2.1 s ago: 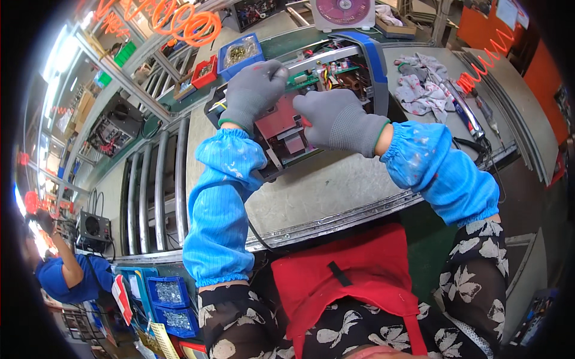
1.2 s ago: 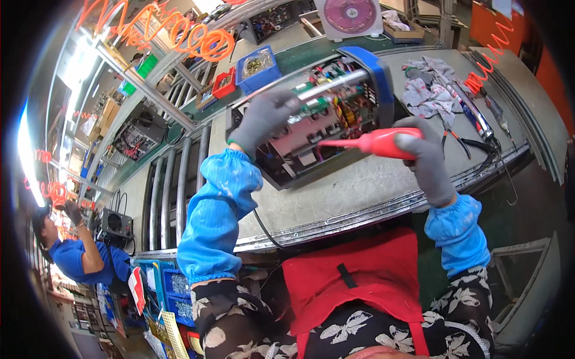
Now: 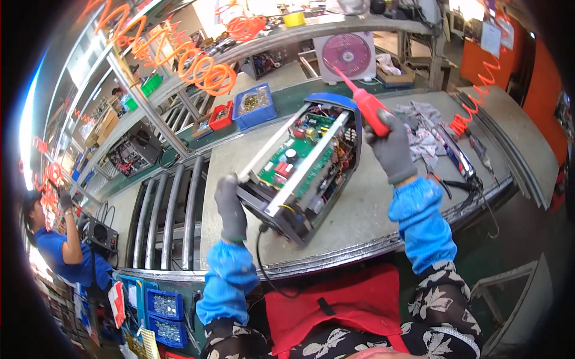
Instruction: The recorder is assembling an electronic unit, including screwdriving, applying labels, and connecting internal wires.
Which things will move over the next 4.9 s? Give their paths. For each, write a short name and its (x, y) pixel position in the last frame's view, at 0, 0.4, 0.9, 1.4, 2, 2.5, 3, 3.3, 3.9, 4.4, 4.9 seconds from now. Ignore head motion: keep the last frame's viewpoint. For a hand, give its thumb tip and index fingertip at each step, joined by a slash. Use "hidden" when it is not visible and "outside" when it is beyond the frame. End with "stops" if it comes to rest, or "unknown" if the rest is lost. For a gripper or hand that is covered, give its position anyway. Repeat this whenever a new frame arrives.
open electronic unit with blue front panel: (301, 166) (300, 177) (301, 173) (300, 174) (301, 173) (301, 174) stops
red glue bottle with long nozzle: (370, 109) (329, 117) (309, 120) (306, 120) (305, 120) (291, 121) (284, 119) (294, 138) (326, 202) (315, 213) (306, 213)
left hand: (230, 177)/(238, 183) (259, 207)/(262, 214) (264, 207)/(265, 213) (263, 206)/(264, 214) (262, 206)/(263, 214) (263, 207)/(265, 214) (262, 206)/(263, 213) stops
right hand: (382, 112)/(376, 111) (328, 121)/(336, 100) (308, 123)/(312, 106) (305, 123)/(307, 108) (304, 123)/(307, 107) (291, 125)/(291, 111) (285, 123)/(285, 114) (274, 136)/(271, 131) (337, 211)/(328, 190) (329, 226)/(320, 207) (318, 221)/(307, 208)

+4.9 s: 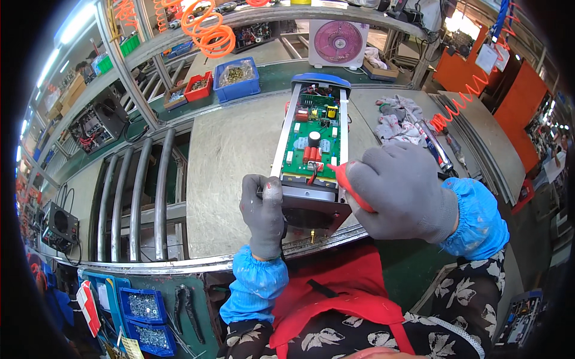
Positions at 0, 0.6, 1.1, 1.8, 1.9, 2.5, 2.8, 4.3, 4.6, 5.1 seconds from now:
open electronic unit with blue front panel: (314, 151) (316, 150) (319, 152) (317, 161) (314, 162) (322, 155) (319, 156) (283, 136) (296, 154) (281, 155)
red glue bottle with long nozzle: (352, 186) (348, 189) (335, 178) (291, 173) (282, 172) (320, 146) (349, 170) (339, 115) (385, 98) (346, 237)
left hand: (273, 177)/(269, 186) (275, 178)/(271, 187) (280, 177)/(272, 186) (290, 179)/(279, 185) (287, 178)/(278, 185) (281, 178)/(276, 184) (279, 189)/(276, 187) (232, 121)/(216, 111) (244, 180)/(216, 169) (353, 245)/(352, 241)
right hand: (360, 195)/(359, 179) (361, 204)/(356, 186) (343, 184)/(337, 164) (296, 172)/(293, 155) (289, 171)/(287, 154) (325, 159)/(315, 124) (370, 183)/(384, 159) (344, 127)/(365, 115) (404, 100)/(400, 99) (362, 244)/(354, 244)

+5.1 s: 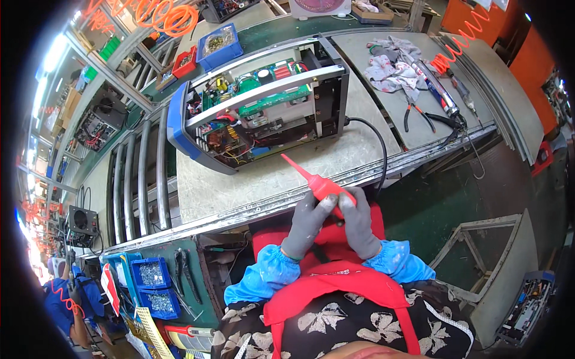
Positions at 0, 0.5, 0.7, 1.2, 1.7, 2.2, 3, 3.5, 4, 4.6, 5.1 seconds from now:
red glue bottle with long nozzle: (327, 188) (388, 157) (417, 97) (417, 88) stops
metal tweezers: hidden hidden hidden hidden hidden (183, 287) (227, 283) (203, 228) (279, 184) (276, 211) (283, 207)
yellow sheet of round stickers: (151, 332) (151, 332) (151, 332) (151, 332) (151, 332) (151, 332) (154, 329) (176, 286) (263, 227) (268, 218) (276, 222)
left hand: (331, 196)/(335, 192) (348, 210)/(348, 202) (333, 210)/(332, 204) (273, 241)/(267, 237) (188, 306)/(185, 307) (198, 302)/(200, 300) (161, 345)/(171, 337) (182, 298)/(173, 270) (260, 214)/(260, 203) (268, 211)/(270, 203) (274, 210)/(277, 200)
right hand: (344, 196)/(339, 196) (394, 169)/(386, 172) (415, 104)/(422, 108) (416, 92)/(417, 83) (343, 149)/(334, 145) (246, 248)/(239, 248) (238, 281)/(236, 284) (214, 245)/(210, 233) (292, 200)/(286, 188) (293, 218)/(285, 213) (301, 213)/(291, 206)

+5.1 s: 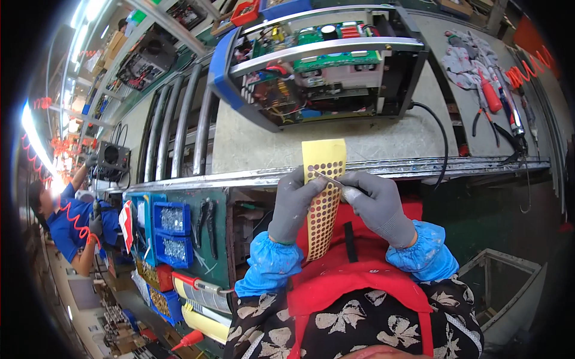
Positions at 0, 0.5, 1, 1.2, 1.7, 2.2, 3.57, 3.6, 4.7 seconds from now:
metal tweezers: (332, 180) (404, 117) (399, 117) hidden hidden hidden hidden hidden (208, 297)
yellow sheet of round stickers: (323, 197) (339, 175) (348, 167) (348, 169) (347, 170) (165, 275) stops
left hand: (321, 181)/(326, 170) (360, 170)/(371, 153) (371, 161)/(377, 141) (368, 164)/(376, 143) (356, 169)/(358, 141) (140, 276)/(136, 267) (265, 20)/(270, 32) (264, 23)/(269, 35) (211, 310)/(205, 306)
right hand: (350, 192)/(340, 181) (416, 124)/(412, 122) (405, 117)/(409, 118) (400, 120)/(405, 122) (403, 117)/(398, 112) (432, 116)/(424, 110) (404, 57)/(393, 60) (408, 60)/(397, 64) (209, 290)/(204, 291)

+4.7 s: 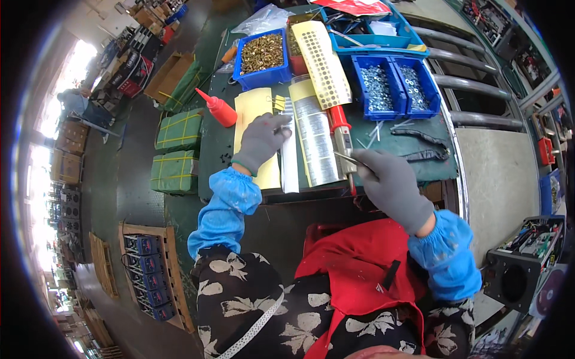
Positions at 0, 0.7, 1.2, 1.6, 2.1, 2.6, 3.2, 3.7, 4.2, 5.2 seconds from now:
open electronic unit with blue front panel: (526, 260) (526, 260) (526, 260) (526, 260) (526, 260) (526, 260) (526, 260) (526, 260) (534, 250) (534, 266)
metal tweezers: (347, 159) (303, 126) (306, 129) (305, 129) (394, 162) (480, 350) hidden hidden (522, 331) (524, 291)
small white label: hidden (293, 130) (293, 130) (292, 130) hidden hidden hidden hidden hidden (530, 278)
left hand: (286, 134)/(287, 123) (293, 141)/(291, 126) (294, 141)/(292, 126) (293, 142)/(289, 122) (284, 127)/(281, 109) (519, 256)/(532, 243) (528, 286)/(531, 265) (529, 299)/(530, 276) (521, 296)/(529, 270) (531, 263)/(542, 263)
right hand: (365, 166)/(357, 154) (321, 132)/(316, 128) (320, 130)/(317, 127) (317, 127)/(319, 127) (411, 181)/(410, 173) outside/(488, 357) unknown

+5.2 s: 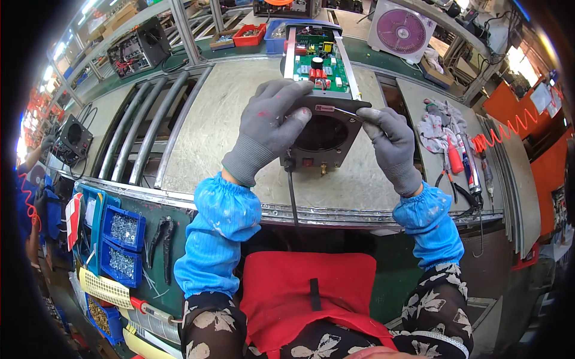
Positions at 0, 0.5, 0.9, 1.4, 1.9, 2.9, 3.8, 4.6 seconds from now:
open electronic unit with blue front panel: (318, 94) (318, 95) (325, 91) (308, 94) (253, 97) (222, 144) stops
metal tweezers: (349, 112) (348, 110) (373, 135) (328, 136) (249, 206) (141, 312) (142, 311) (99, 304)
silver rectangular label: hidden hidden hidden hidden hidden (131, 321) (131, 322) (92, 320)
left hand: (299, 111)/(307, 86) (325, 108)/(313, 84) (353, 97)/(328, 76) (314, 87)/(292, 66) (205, 113)/(205, 112) (169, 315)/(152, 309) stops
right hand: (364, 123)/(361, 114) (365, 122)/(362, 114) (372, 146)/(365, 146) (328, 136)/(323, 143) (258, 130)/(270, 125) (144, 310)/(147, 309) (141, 308)/(145, 305) (98, 302)/(102, 303)

